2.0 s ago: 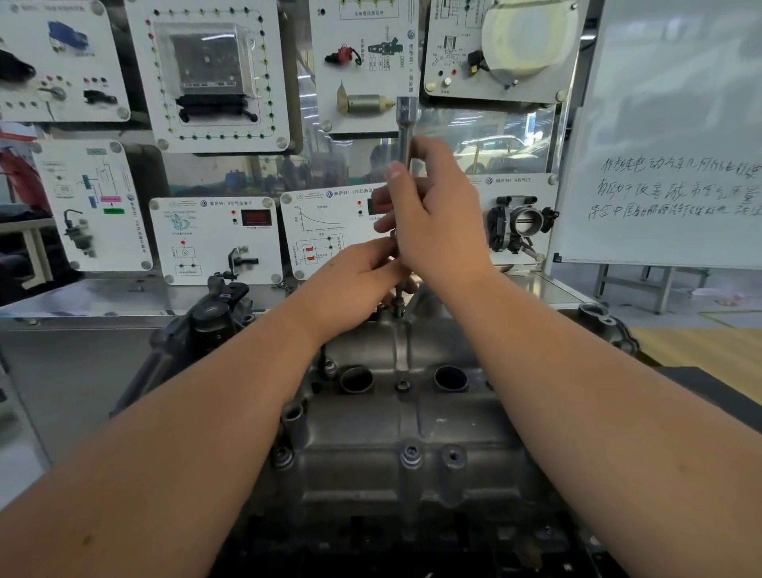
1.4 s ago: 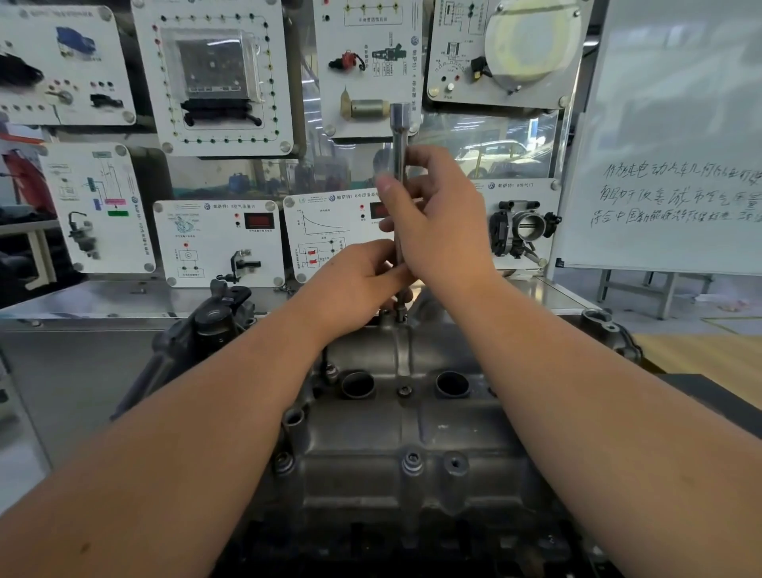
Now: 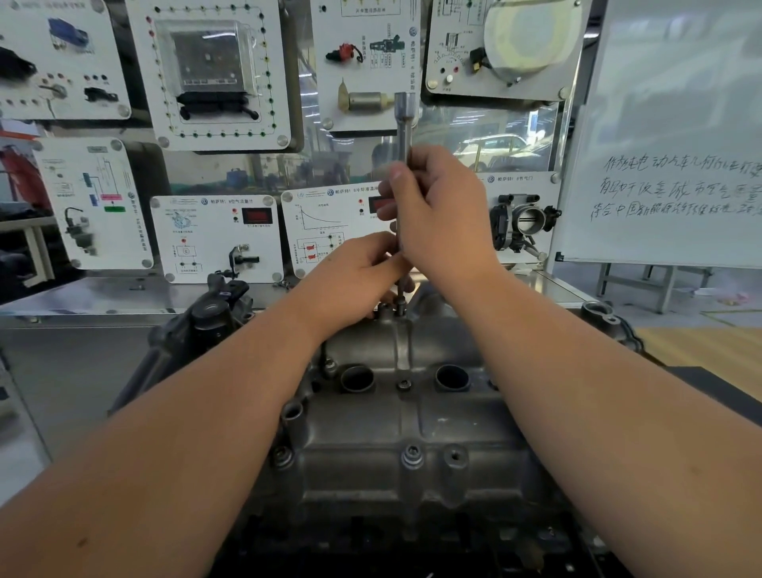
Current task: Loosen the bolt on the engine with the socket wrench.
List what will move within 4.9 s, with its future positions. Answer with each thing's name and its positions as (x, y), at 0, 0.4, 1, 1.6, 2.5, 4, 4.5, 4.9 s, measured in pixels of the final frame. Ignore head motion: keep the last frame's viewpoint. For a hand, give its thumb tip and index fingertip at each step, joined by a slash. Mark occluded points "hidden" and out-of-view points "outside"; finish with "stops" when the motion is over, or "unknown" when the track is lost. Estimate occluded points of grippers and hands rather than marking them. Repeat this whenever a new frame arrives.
right hand: (396, 165)/(389, 170) (392, 170)/(385, 182) (377, 173)/(392, 153) (397, 165)/(396, 184) (397, 159)/(391, 166) (401, 161)/(391, 151) (389, 162)/(394, 139) (386, 165)/(394, 143)

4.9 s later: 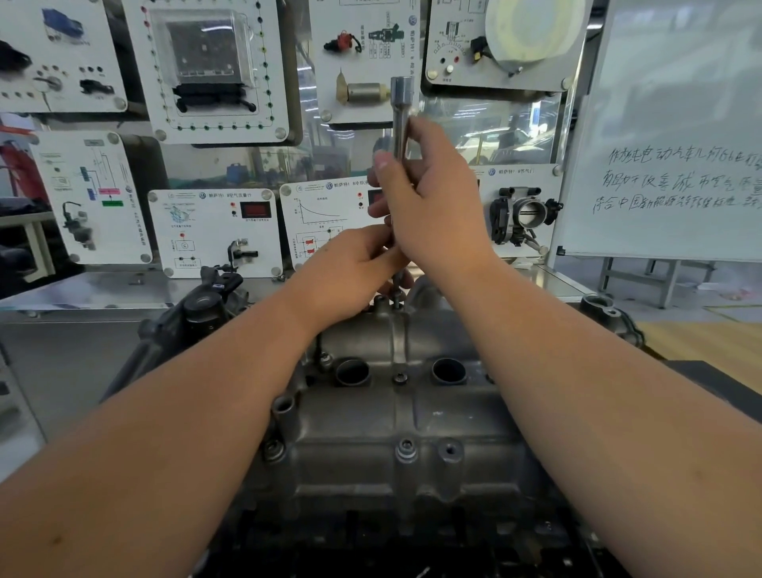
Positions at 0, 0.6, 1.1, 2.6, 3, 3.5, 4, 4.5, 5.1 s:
right hand: (382, 153)/(390, 131) (397, 151)/(389, 169) (398, 151)/(390, 156) (380, 154)/(392, 127) (382, 154)/(390, 155) (377, 152)/(394, 144) (381, 157)/(385, 156) (392, 154)/(393, 167) (400, 151)/(396, 173)

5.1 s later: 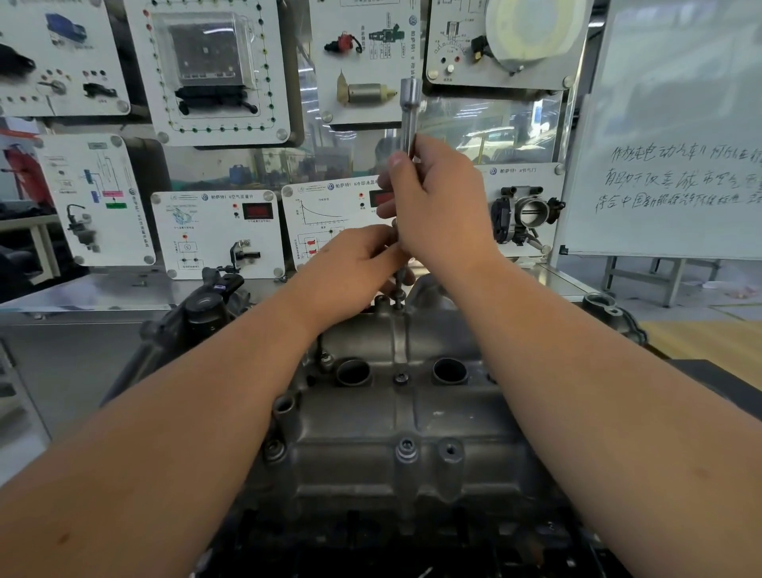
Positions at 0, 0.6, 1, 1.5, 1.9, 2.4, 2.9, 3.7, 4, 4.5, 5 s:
right hand: (400, 152)/(396, 174) (377, 156)/(395, 138) (386, 151)/(397, 140) (382, 151)/(397, 144) (380, 151)/(394, 139) (375, 156)/(390, 148) (386, 154)/(393, 150) (377, 153)/(392, 147) (395, 149)/(393, 171) (387, 154)/(385, 181) (384, 157)/(388, 153)

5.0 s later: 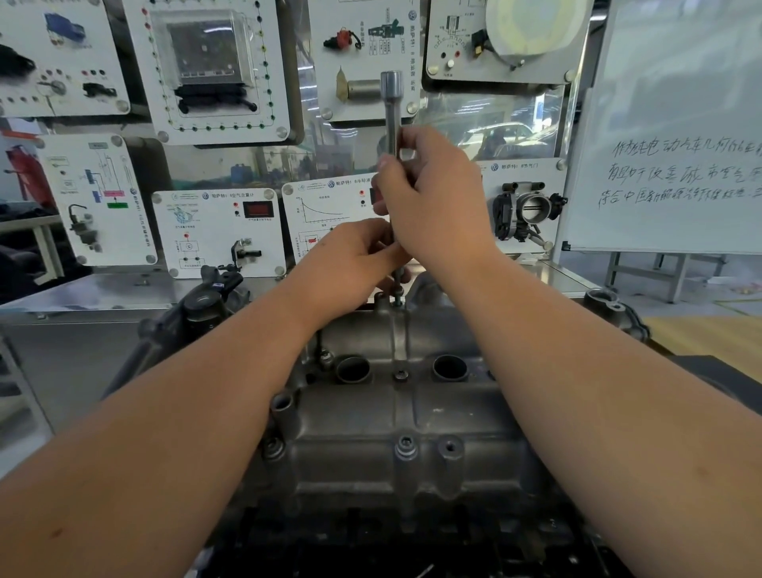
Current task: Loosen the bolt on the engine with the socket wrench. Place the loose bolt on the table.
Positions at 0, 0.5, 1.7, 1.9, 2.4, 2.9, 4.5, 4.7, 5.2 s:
chrome socket wrench extension: (393, 180) (401, 180) (319, 180) (320, 181) (330, 188) hidden hidden (365, 191) (329, 180)
long dark bolt: (398, 299) (397, 299) (398, 298) (393, 297) (385, 216) hidden hidden hidden hidden
left hand: (407, 240)/(406, 256) (412, 245)/(403, 258) (357, 203)/(347, 252) (357, 205)/(345, 253) (363, 212)/(356, 258) unknown
right hand: (382, 152)/(386, 149) (382, 150)/(395, 129) (396, 279)/(397, 272) (403, 297)/(389, 291) (386, 167)/(386, 181) unknown

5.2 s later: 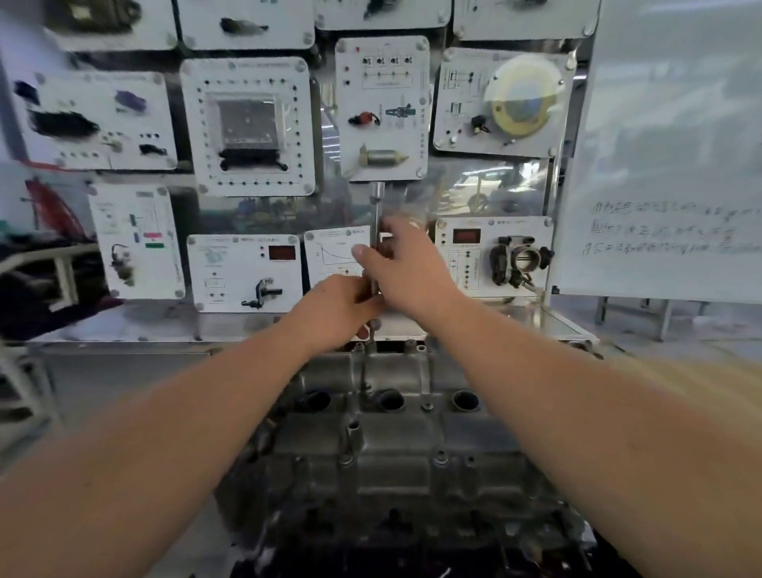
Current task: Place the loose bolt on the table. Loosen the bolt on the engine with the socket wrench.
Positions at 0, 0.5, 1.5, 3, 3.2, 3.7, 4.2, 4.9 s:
chrome socket wrench extension: (375, 256) (361, 269) stops
left hand: (388, 294)/(382, 312) (368, 315)/(365, 326) (363, 310)/(362, 318) (355, 316)/(356, 322) (357, 313)/(358, 323) (357, 309)/(360, 317) (353, 313)/(357, 330) (358, 312)/(359, 326)
right hand: (356, 246)/(361, 236) (353, 268)/(352, 277) (351, 268)/(340, 263) (356, 270)/(357, 277) (344, 270)/(349, 256) (345, 269)/(353, 275) (344, 268)/(355, 278) (356, 266)/(352, 273)

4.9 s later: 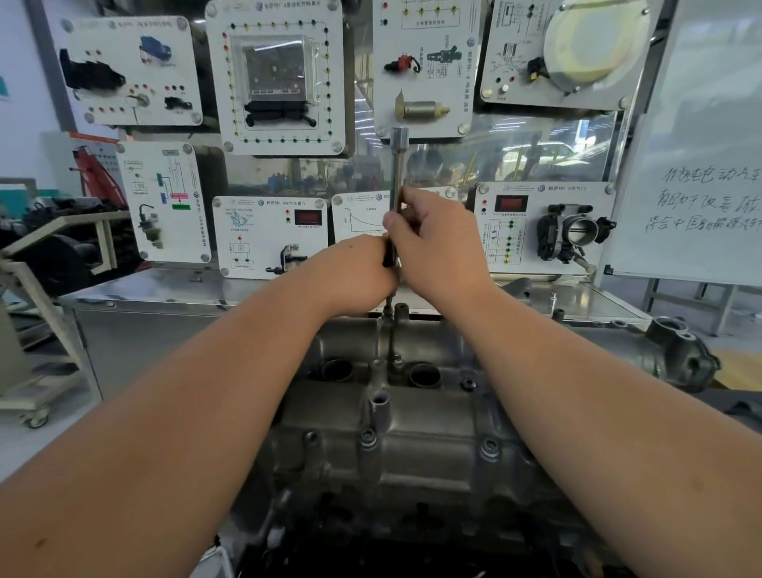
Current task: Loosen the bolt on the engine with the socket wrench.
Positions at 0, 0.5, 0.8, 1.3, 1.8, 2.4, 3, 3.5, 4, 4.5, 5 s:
left hand: (390, 270)/(389, 287) (381, 269)/(387, 284) (393, 268)/(390, 284) (389, 267)/(389, 280) (390, 269)/(389, 285) (393, 268)/(392, 283) (388, 274)/(392, 283) (396, 270)/(393, 287) (406, 265)/(381, 289) (407, 264)/(390, 284) (395, 267)/(392, 270)
right hand: (390, 214)/(385, 221) (387, 214)/(391, 176) (388, 211)/(397, 227) (390, 212)/(388, 197) (380, 213)/(397, 156) (390, 215)/(393, 208) (382, 212)/(382, 187) (376, 213)/(382, 180) (389, 211)/(407, 154) (389, 213)/(394, 206) (391, 212)/(394, 209)

